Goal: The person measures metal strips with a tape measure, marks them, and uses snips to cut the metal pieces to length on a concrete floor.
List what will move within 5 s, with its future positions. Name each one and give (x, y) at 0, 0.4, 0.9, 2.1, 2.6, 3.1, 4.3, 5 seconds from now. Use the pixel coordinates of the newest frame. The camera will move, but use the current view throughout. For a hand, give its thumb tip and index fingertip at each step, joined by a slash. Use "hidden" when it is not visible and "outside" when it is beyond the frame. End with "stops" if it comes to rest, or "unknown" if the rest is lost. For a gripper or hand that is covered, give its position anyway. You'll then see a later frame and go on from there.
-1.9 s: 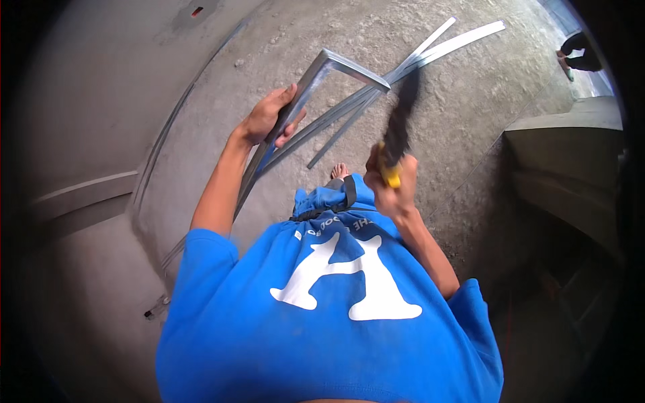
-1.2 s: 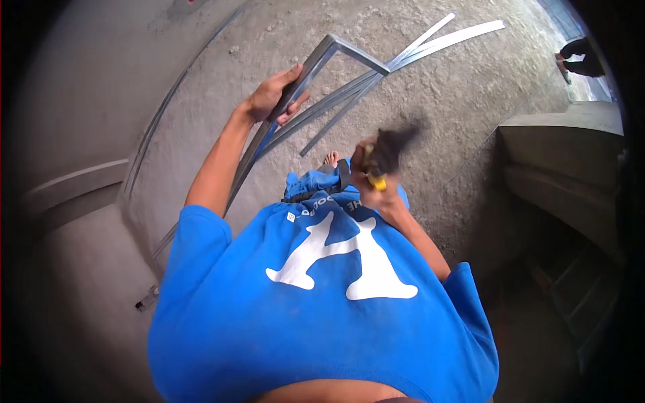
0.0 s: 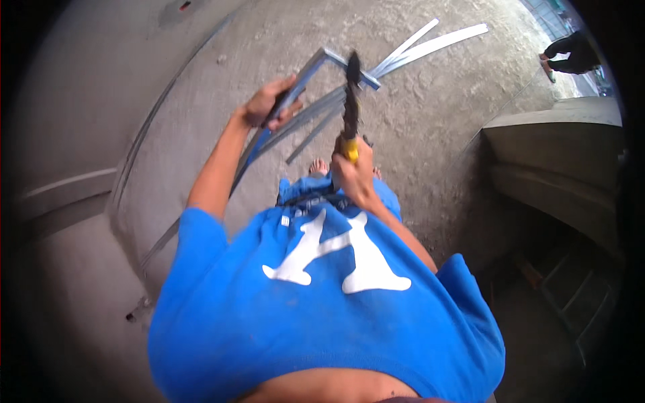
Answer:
yellow-handled tin snips: (351, 119) (385, 143) (369, 115) (415, 75) (439, 68) outside (403, 175) (390, 178)
metal strip with bent ends: (250, 153) (253, 151) (250, 194) (342, 210) (296, 209) (271, 114) (274, 89) (274, 89)
shorter metal strip: (335, 113) (335, 113) (335, 113) (335, 113) (335, 113) (335, 113) (335, 113) (354, 108)
left hand: (294, 72)/(294, 98) (296, 74)/(297, 101) (337, 92)/(335, 99) (220, 261)/(225, 254) (220, 228)/(228, 225) (204, 140)/(217, 141) (278, 159)/(275, 153) (328, 145)/(323, 136)
right hand: (333, 158)/(339, 151) (342, 167)/(344, 161) (349, 152)/(346, 119) (393, 96)/(396, 95) (428, 93)/(432, 87) (373, 6)/(375, 11) (391, 182)/(404, 187) (382, 188)/(390, 187)

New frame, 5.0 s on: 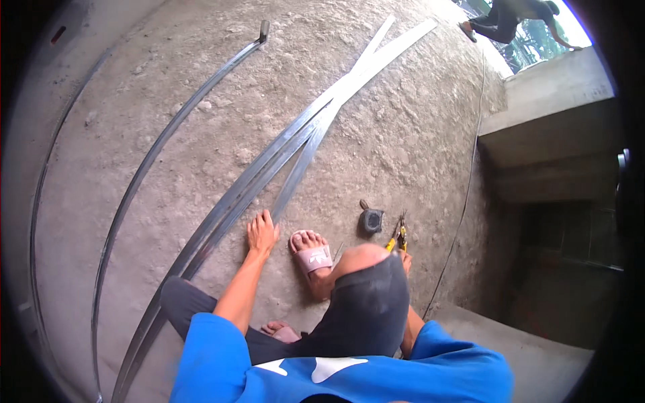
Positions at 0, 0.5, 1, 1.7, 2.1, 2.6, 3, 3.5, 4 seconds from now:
yellow-handled tin snips: (399, 237) (410, 223) (403, 239) (403, 242) (390, 322) (489, 235) (543, 152) (498, 76) (457, 66)
black tape measure: (372, 221) (372, 221) (372, 221) (372, 221) (345, 200) (150, 208) (408, 1) (411, 1) (401, 12)
shorter metal strip: (317, 136) (221, 136) (436, 1) stops
left hand: (281, 223)/(267, 209) (202, 206)/(189, 189) (219, 211)/(213, 207) (348, 241)/(362, 220) (349, 221)/(352, 203) (182, 237)/(158, 212) (417, 14)/(404, 6) (413, 9)/(410, 3) (401, 18)/(398, 12)
right hand: (393, 258)/(404, 250) (384, 245)/(394, 235) (395, 258)/(407, 252) (389, 256)/(418, 242) (389, 334)/(394, 337) (481, 335)/(473, 348) (548, 160)/(548, 166) (501, 78)/(500, 83) (460, 71)/(464, 71)

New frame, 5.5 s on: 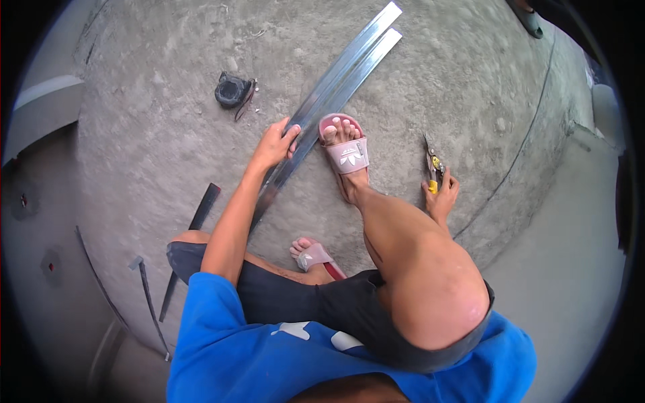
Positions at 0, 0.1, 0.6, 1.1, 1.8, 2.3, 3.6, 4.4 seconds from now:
yellow-handled tin snips: (432, 166) (437, 161) (400, 79) (397, 74) (401, 68) (404, 64) (396, 70) (409, 76)
long silver metal strip: (277, 156) (286, 147) (264, 150) (270, 144) (271, 145) (271, 147) (284, 138) (290, 141)
left hand: (300, 127)/(299, 130) (301, 128)/(297, 131) (288, 120)/(280, 122) (290, 120)/(282, 122) (289, 123)/(283, 123) (289, 123)/(282, 122) (298, 128)/(291, 126) (297, 120)/(296, 134)
right hand: (428, 184)/(448, 168) (434, 180)/(449, 162) (408, 107)/(411, 94) (404, 96)/(405, 83) (411, 89)/(413, 80) (413, 85)/(414, 73) (410, 94)/(414, 95) (417, 103)/(424, 99)

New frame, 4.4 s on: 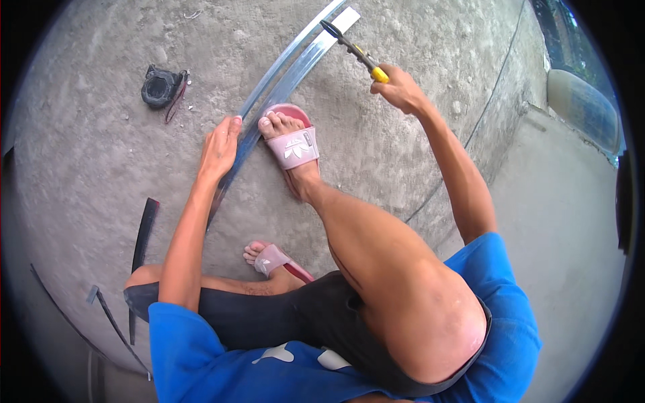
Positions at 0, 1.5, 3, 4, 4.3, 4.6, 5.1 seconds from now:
yellow-handled tin snips: (365, 60) (354, 48) (350, 49) (371, 103) stops
long silver metal strip: (230, 141) (223, 138) (225, 137) (227, 150) (229, 155) (230, 157) (232, 160)
left hand: (237, 116)/(235, 131) (233, 114)/(229, 128) (232, 118)/(227, 129) (242, 124)/(247, 135) (242, 124)/(248, 131) (242, 123)/(244, 141) (249, 122)/(251, 138)
right hand: (373, 90)/(379, 85) (362, 75)/(369, 72) (361, 71)/(363, 69) outside (350, 0)/outside outside (336, 26)/(348, 8)

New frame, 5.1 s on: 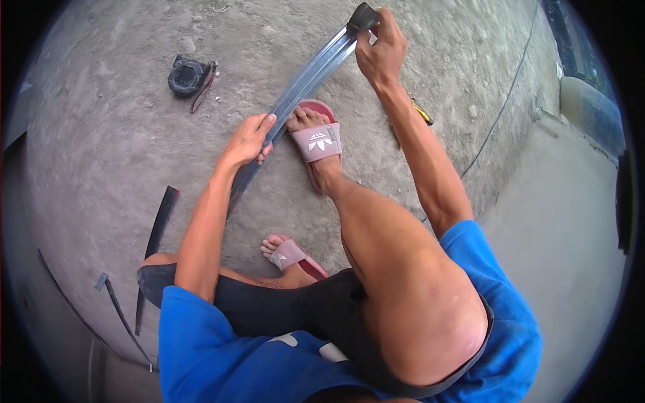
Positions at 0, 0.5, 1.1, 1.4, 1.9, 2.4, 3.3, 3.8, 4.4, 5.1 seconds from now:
yellow-handled tin snips: (420, 111) (420, 111) (391, 98) (395, 103) (379, 43) (361, 58) (367, 51) (374, 60) (403, 108) (389, 110)
long silver metal strip: (257, 149) (244, 141) (240, 133) (244, 130) (243, 131) (244, 130) (243, 130) (243, 130) (247, 143) (241, 136)
left hand: (274, 113)/(275, 130) (265, 119)/(255, 101) (260, 112)/(250, 110) (263, 114)/(252, 112) (261, 113)/(252, 110) (264, 115)/(256, 109) (259, 112)/(249, 108) (261, 113)/(250, 110) (270, 123)/(258, 106) (267, 112)/(255, 101)
right hand: (361, 25)/(372, 8) (320, 2)/outside (383, 127)/(411, 91) (393, 137)/(410, 111) (358, 70)/(385, 65) (360, 84)/(387, 75) (360, 81)/(381, 71) (364, 83)/(387, 76) (394, 123)/(428, 109) outside/(355, 1)

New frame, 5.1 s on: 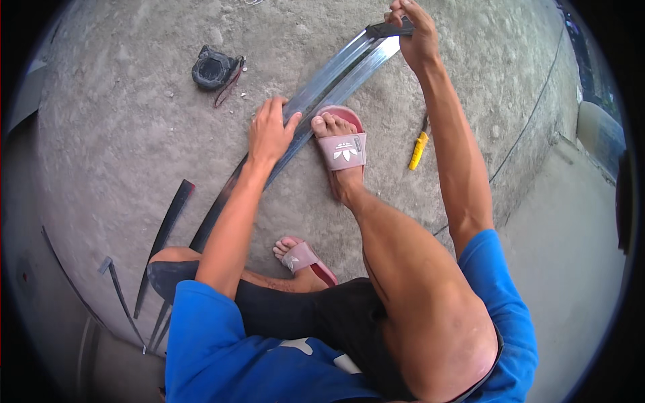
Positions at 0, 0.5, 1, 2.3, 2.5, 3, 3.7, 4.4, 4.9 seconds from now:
yellow-handled tin snips: (421, 139) (421, 139) (441, 128) (347, 34) (353, 20) (349, 26) (420, 128) hidden hidden
long silver metal strip: (270, 136) (232, 102) (237, 101) (247, 99) (244, 99) (251, 96) (250, 95) (196, 178) (197, 179)
left hand: (298, 113)/(286, 100) (253, 80)/(252, 71) (255, 80)/(255, 65) (257, 81)/(260, 68) (253, 84)/(256, 70) (259, 78)/(261, 67) (261, 76)/(258, 68) (221, 71)/(192, 60) (241, 107)/(236, 97)
right hand: (410, 3)/(402, 12) (437, 87)/(448, 79) (427, 146)/(447, 134) (343, 58)/(339, 54) (347, 49)/(343, 41) (349, 46)/(352, 48) (414, 135)/(435, 120) (421, 125)/(436, 101) (343, 11)/outside

